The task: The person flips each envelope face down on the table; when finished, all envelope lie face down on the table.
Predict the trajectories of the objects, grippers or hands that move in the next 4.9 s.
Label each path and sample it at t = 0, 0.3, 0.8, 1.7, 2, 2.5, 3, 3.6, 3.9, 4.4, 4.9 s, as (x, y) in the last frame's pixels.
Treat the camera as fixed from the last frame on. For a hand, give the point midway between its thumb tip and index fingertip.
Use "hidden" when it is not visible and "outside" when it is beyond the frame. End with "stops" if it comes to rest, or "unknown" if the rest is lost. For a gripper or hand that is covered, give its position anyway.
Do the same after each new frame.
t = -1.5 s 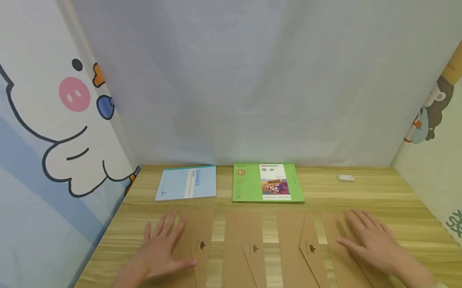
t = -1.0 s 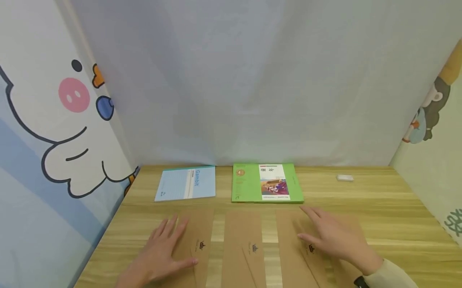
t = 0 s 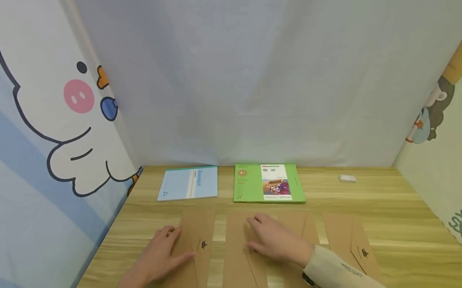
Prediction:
left hand: (189, 232) (186, 233) (182, 236) (181, 242) (182, 240) (182, 242) (180, 239) (180, 233) stops
right hand: (243, 226) (238, 224) (227, 228) (215, 243) (214, 244) (213, 246) stops

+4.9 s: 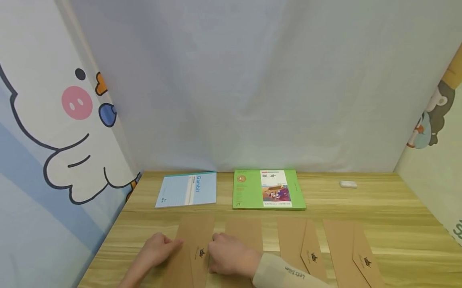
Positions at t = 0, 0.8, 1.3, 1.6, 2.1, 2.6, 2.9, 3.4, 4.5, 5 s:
left hand: (176, 240) (174, 240) (173, 241) (173, 239) (175, 234) (177, 234) (180, 232) (184, 228) (192, 229) (194, 231)
right hand: (212, 257) (212, 257) (211, 256) (210, 256) (204, 256) (198, 253) (197, 252) (196, 246) (193, 242) (191, 242)

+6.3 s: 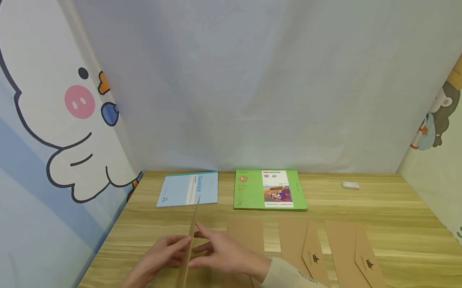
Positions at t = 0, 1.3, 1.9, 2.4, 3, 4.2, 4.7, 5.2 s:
left hand: (190, 232) (178, 239) (177, 240) (178, 240) (178, 240) (207, 240) (215, 246) (221, 253)
right hand: (191, 234) (202, 245) (206, 249) (206, 257) (205, 251) (224, 242) (242, 243) (256, 250)

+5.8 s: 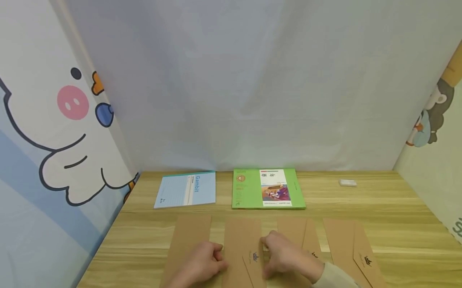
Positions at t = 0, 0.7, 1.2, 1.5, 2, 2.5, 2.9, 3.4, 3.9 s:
left hand: (223, 257) (225, 246) (225, 243) (226, 242) (226, 242) (225, 246) (225, 247) (227, 248) (224, 242)

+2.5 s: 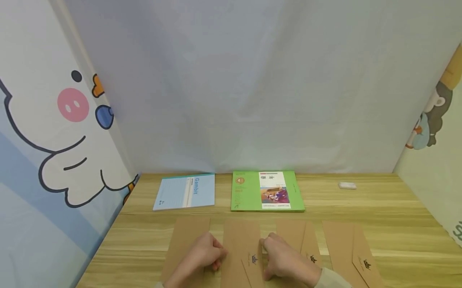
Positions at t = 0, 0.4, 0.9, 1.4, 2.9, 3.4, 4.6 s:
left hand: (224, 248) (223, 249) (225, 250) (223, 244) (226, 243) (226, 243) (225, 233)

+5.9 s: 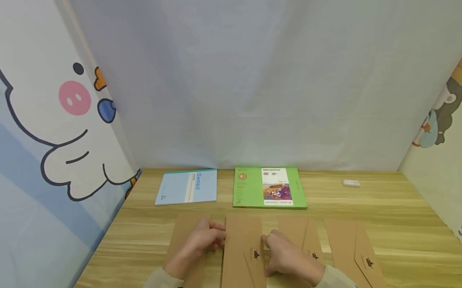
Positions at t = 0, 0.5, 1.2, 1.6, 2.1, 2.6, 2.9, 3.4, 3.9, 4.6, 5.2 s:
left hand: (225, 228) (228, 228) (232, 230) (236, 228) (241, 232) (244, 233) (245, 236) (244, 235) (239, 237) (229, 239) (223, 242)
right hand: (260, 249) (258, 248) (249, 243) (248, 241) (243, 237) (244, 236) (244, 234) (247, 229) (249, 228) (252, 228) (257, 236)

